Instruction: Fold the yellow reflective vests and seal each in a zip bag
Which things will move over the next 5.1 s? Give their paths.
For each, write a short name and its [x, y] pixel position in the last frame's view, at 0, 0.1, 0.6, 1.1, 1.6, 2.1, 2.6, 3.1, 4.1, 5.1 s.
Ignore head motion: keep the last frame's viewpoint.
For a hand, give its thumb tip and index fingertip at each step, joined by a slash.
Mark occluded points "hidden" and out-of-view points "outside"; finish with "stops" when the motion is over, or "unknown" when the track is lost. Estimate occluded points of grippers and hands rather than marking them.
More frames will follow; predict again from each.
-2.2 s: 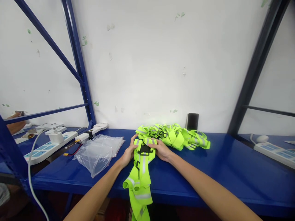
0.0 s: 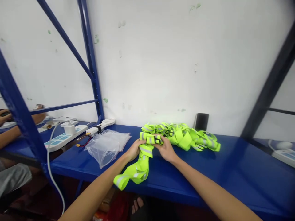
yellow reflective vest: [144, 155] [146, 156] [144, 151] [146, 149] [147, 143] [147, 147] [151, 144] [152, 149] [153, 139] [151, 139]
left hand: [146, 140]/[149, 137] [145, 138]/[149, 136] [145, 138]/[142, 132] [146, 141]/[140, 129] [146, 139]/[142, 135] [142, 136]/[138, 136] [148, 145]/[145, 137] [148, 156]/[151, 143] [153, 145]/[150, 134] [122, 141]/[115, 142]
right hand: [153, 143]/[151, 134] [155, 143]/[150, 134] [151, 150]/[151, 130] [150, 145]/[148, 140] [157, 137]/[158, 131] [158, 149]/[147, 142] [152, 143]/[148, 137] [153, 137]/[155, 141] unknown

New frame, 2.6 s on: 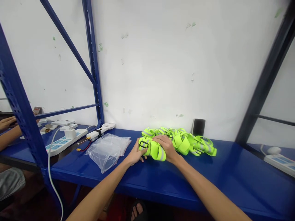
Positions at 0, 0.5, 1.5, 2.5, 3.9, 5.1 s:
yellow reflective vest: [152, 149] [153, 154] [154, 145] [152, 144] [145, 157] [139, 152]
clear zip bag: [106, 153] [106, 153] [106, 153] [107, 155] [113, 151] [121, 166]
left hand: [149, 150]/[146, 142] [149, 161]/[152, 148] [155, 150]/[151, 139] [125, 147]/[117, 147] [139, 165]/[143, 146] [142, 163]/[140, 146]
right hand: [154, 148]/[149, 142] [154, 142]/[156, 146] unknown

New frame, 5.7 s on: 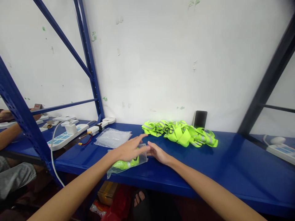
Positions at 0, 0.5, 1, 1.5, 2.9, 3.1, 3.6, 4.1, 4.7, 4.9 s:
yellow reflective vest: [126, 162] [124, 162] [124, 163] [133, 161] [133, 160] [134, 160] [135, 159] stops
clear zip bag: [128, 161] [126, 162] [125, 163] [134, 160] [134, 159] [135, 159] [136, 158] [136, 158] [137, 159] [137, 160]
left hand: [147, 148]/[148, 136] [140, 141]/[140, 148] [139, 139]/[135, 145] [139, 135]/[142, 137] [140, 135]/[141, 138] [140, 135]/[142, 138] [142, 136]/[145, 139] [143, 137]/[146, 139] [146, 138]/[147, 141] [149, 139]/[148, 142]
right hand: [147, 143]/[141, 153] [140, 153]/[137, 156] [143, 148]/[143, 151] [145, 144]/[144, 143] [146, 143]/[146, 145] [147, 143]/[145, 145] [147, 141]/[146, 144] stops

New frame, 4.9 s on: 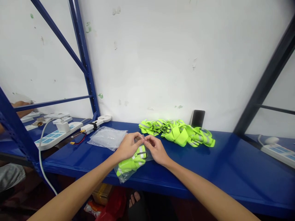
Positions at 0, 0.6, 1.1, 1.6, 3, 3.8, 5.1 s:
yellow reflective vest: [132, 161] [125, 161] [118, 179] [120, 194] [123, 199] [114, 111] [116, 121]
clear zip bag: [133, 161] [124, 159] [116, 179] [119, 193] [121, 200] [113, 111] [116, 121]
yellow reflective vest: [153, 127] [153, 127] [153, 127] [153, 127] [153, 127] [153, 127] [150, 140]
left hand: [145, 139]/[145, 142] [134, 133]/[133, 137] [130, 148]/[131, 150] [134, 161]/[130, 163] [134, 163]/[128, 166] [81, 120]/[87, 120] [143, 148]/[141, 131]
right hand: [144, 141]/[144, 143] [142, 145]/[141, 146] [136, 153]/[136, 156] [134, 160]/[132, 163] [136, 162]/[136, 164] [132, 109]/[131, 113] [154, 104]/[147, 106]

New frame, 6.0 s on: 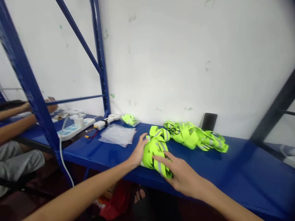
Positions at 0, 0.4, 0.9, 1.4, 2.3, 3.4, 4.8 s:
yellow reflective vest: [157, 151] [157, 139] [156, 139] [154, 134] [149, 154] [143, 165] [152, 158]
left hand: [147, 137]/[147, 132] [150, 151]/[151, 136] [147, 137]/[146, 126] [144, 115]/[149, 118] [139, 108]/[149, 106] [143, 136]/[150, 135] [152, 134]/[149, 126]
right hand: [165, 176]/[154, 159] [165, 127]/[163, 128] [163, 141]/[160, 137] [175, 142]/[161, 125] [171, 114]/[161, 90] [149, 137]/[151, 130] [166, 127]/[153, 132]

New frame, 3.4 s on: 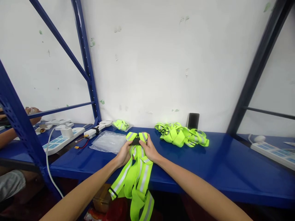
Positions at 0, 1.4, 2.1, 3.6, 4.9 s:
yellow reflective vest: [136, 169] [145, 161] [151, 163] [146, 150] [144, 152]
left hand: [135, 140]/[141, 139] [143, 138]/[140, 131] [149, 141]/[145, 136] [147, 137]/[148, 134] [146, 144]/[147, 140]
right hand: [141, 141]/[142, 134] [155, 130]/[144, 136] [156, 133]/[148, 136] [151, 138]/[150, 129] [150, 143]/[145, 137]

